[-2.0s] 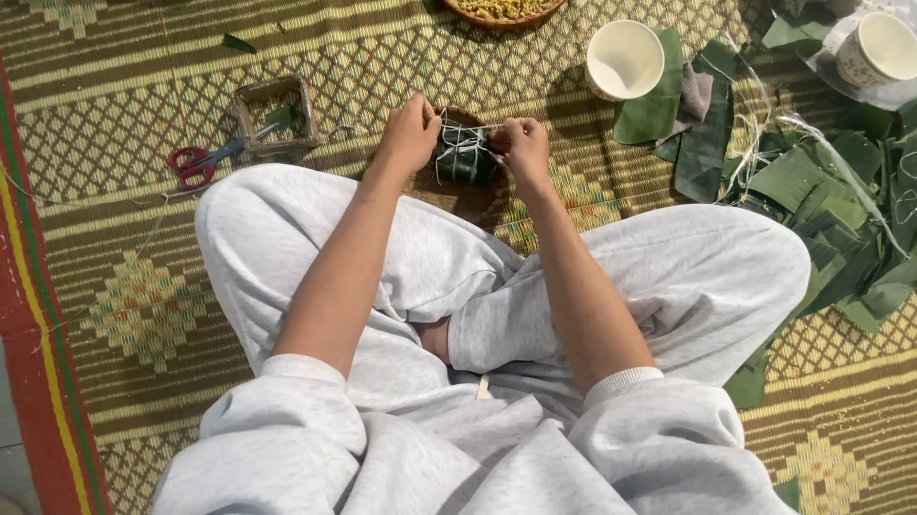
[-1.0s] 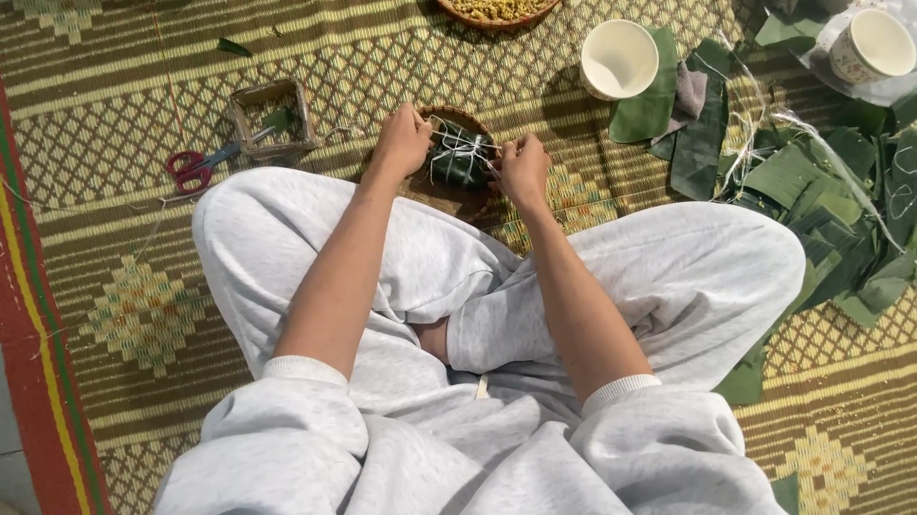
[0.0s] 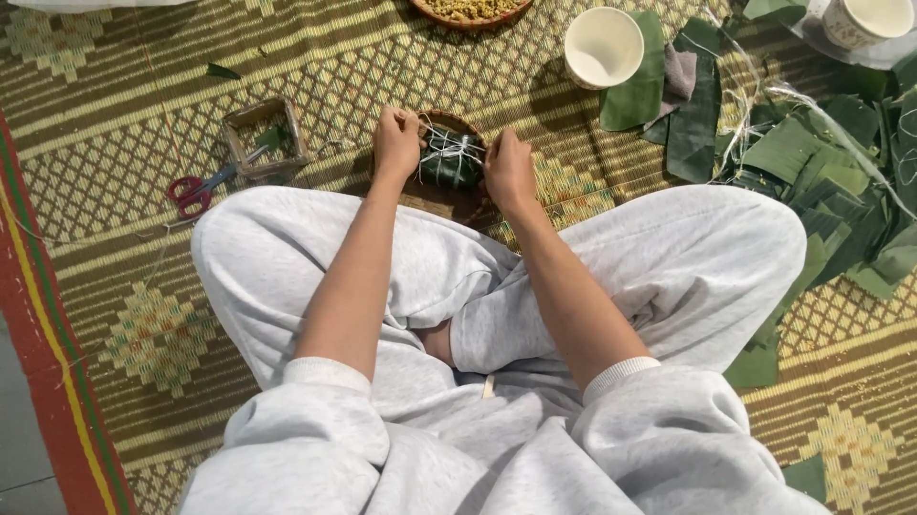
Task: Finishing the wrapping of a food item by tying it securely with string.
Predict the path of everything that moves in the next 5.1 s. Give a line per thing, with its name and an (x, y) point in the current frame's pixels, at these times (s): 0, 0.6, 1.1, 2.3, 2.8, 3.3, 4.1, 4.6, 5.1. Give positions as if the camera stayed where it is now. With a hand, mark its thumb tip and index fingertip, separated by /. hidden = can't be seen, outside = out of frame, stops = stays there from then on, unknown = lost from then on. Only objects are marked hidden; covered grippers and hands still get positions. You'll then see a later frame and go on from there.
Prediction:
green leaf-wrapped parcel: (451, 159) (447, 158) (452, 158) (445, 165) (443, 166) (433, 169) (427, 166) (431, 174) (433, 173)
white tying string: (454, 149) (451, 144) (453, 145) (438, 152) (435, 155) stops
left hand: (411, 117)/(411, 124) (404, 119)/(404, 124) (410, 120)/(412, 129) (411, 160)/(414, 180) (416, 181)/(415, 191) (394, 168)/(398, 185) (393, 143)/(397, 149) (403, 122)/(406, 131) (418, 125)/(419, 135)
right hand: (492, 150)/(492, 155) (487, 132)/(485, 138) (495, 120)/(494, 130) (446, 118)/(452, 116) (441, 120)/(444, 119) (452, 129)/(456, 131) (453, 167)/(455, 164) (455, 175)/(455, 173) (441, 136)/(442, 140)

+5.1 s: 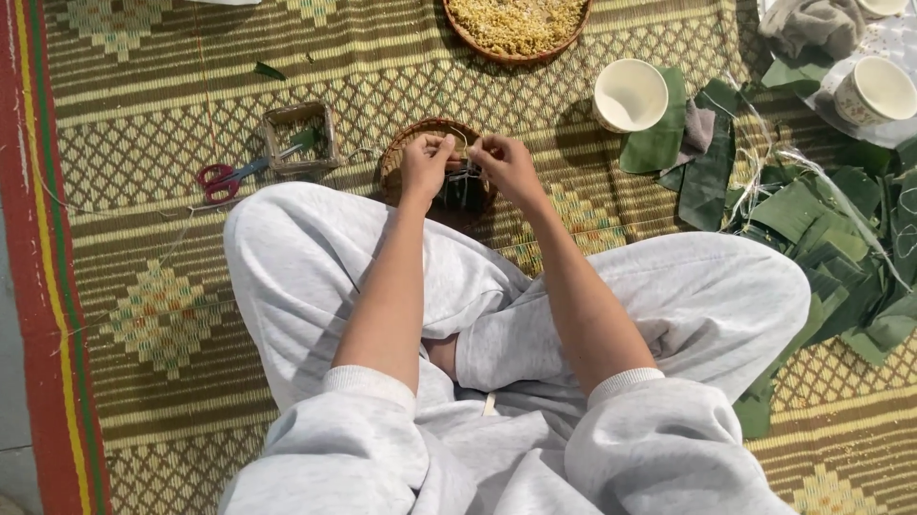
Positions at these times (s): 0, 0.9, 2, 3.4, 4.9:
left hand: (453, 137)/(451, 147) (439, 148)/(441, 155) (446, 144)/(447, 152) (475, 128)/(446, 131) (422, 167)/(426, 166)
right hand: (474, 151)/(473, 154) (465, 151)/(460, 154) (446, 164)/(456, 149) (449, 176)/(451, 171) (450, 161)/(452, 163)

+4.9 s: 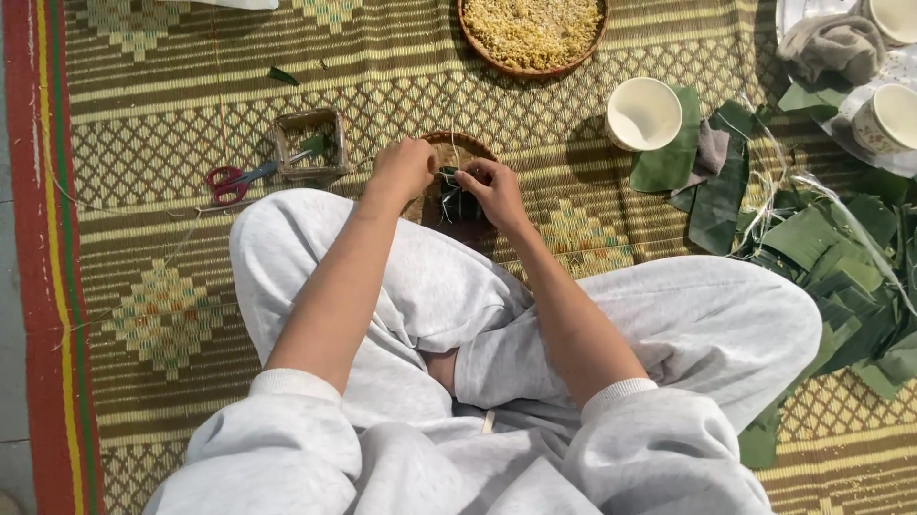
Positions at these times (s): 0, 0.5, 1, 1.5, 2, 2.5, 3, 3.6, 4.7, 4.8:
white tying string: (451, 177) (451, 176) (453, 177) (458, 177) (457, 177) (459, 176) (465, 175) (468, 175) stops
left hand: (426, 176)/(429, 175) (436, 162)/(436, 172) (451, 166)/(451, 171) (423, 157)/(432, 164) (422, 162)/(424, 175) (422, 155)/(425, 166) (433, 155)/(437, 168) (436, 157)/(439, 167) (459, 137)/(460, 154) (464, 143)/(463, 158)
right hand: (452, 172)/(455, 174) (452, 171)/(456, 171) (450, 175)/(451, 172) (476, 156)/(463, 154) (483, 153)/(475, 140) (480, 154)/(472, 142) (496, 152)/(492, 146) (491, 186)/(487, 184) stops

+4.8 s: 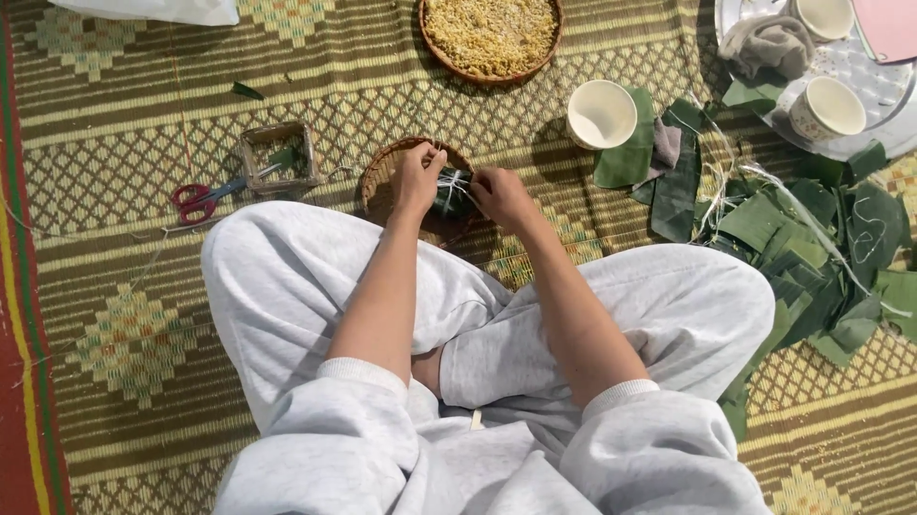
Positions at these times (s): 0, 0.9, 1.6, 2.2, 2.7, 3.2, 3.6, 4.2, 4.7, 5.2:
left hand: (440, 153)/(440, 167) (444, 172)/(429, 183) (436, 162)/(444, 181) (437, 158)/(447, 173) (439, 167)/(442, 179) (433, 167)/(435, 176) (440, 160)/(438, 168) (438, 165)/(437, 186) (439, 175)/(440, 180) (439, 179)/(438, 168)
right hand: (474, 187)/(471, 191) (451, 152)/(451, 154) (453, 164)/(448, 162) (452, 168)/(445, 166) (442, 171)/(444, 175) (442, 170)/(443, 173) (452, 162)/(452, 164) (452, 170)/(445, 171) (449, 172)/(442, 169) (448, 177)/(444, 172)

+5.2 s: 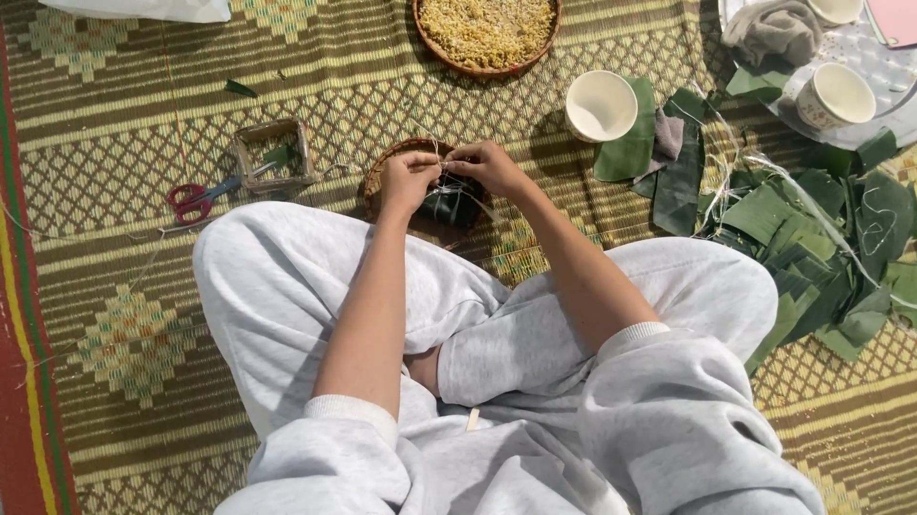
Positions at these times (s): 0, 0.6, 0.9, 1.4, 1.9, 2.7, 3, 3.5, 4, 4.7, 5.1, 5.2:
left hand: (438, 173)/(437, 161) (445, 175)/(436, 171) (437, 180)/(437, 177) (439, 171)/(439, 173) (440, 176)/(441, 178) (434, 178)/(438, 184) (437, 180)/(441, 188) (445, 184)/(444, 186) (441, 183)/(442, 191) (419, 166)/(421, 170) (431, 169)/(443, 154) (433, 171)/(444, 157)
right hand: (448, 171)/(443, 166) (442, 168)/(446, 171) (442, 166)/(444, 169) (442, 167)/(445, 171) (467, 161)/(470, 164) (484, 170)/(480, 176) (480, 172)/(478, 174) (478, 166)/(474, 168) (484, 173)/(481, 178) (485, 165)/(485, 167) (484, 177)/(480, 171) (486, 173)/(481, 168)

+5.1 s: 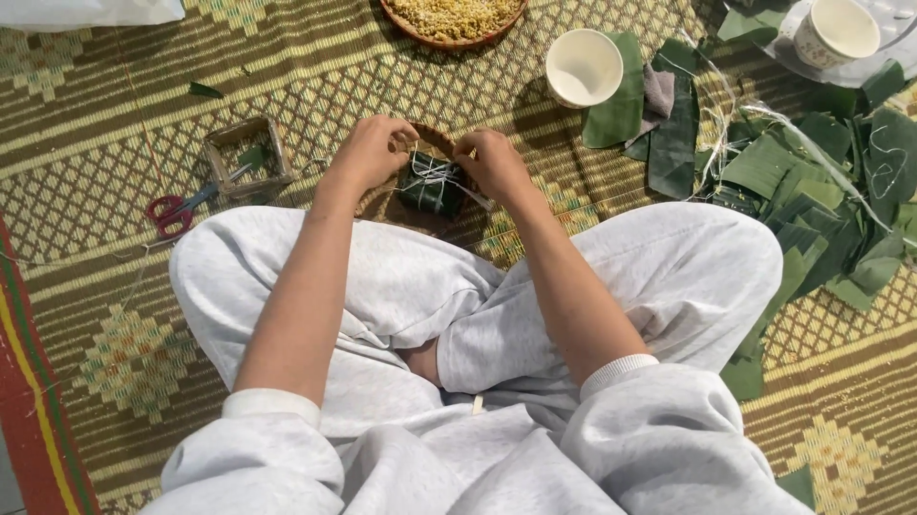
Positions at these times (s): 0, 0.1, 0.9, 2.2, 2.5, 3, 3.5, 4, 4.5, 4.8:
left hand: (401, 158)/(413, 141) (404, 160)/(414, 144) (431, 152)/(436, 146) (431, 143)/(432, 147) (431, 141)/(432, 147) (433, 141)/(432, 143) (429, 138)/(429, 144) (434, 156)/(434, 145) stops
right hand: (460, 159)/(455, 154) (461, 155)/(456, 150) (443, 124)/(445, 110) (447, 138)/(447, 141) (459, 128)/(455, 131) (440, 147)/(445, 143) (435, 148)/(436, 146) (435, 149)/(433, 145) (438, 151)/(439, 150) (440, 135)/(429, 133)

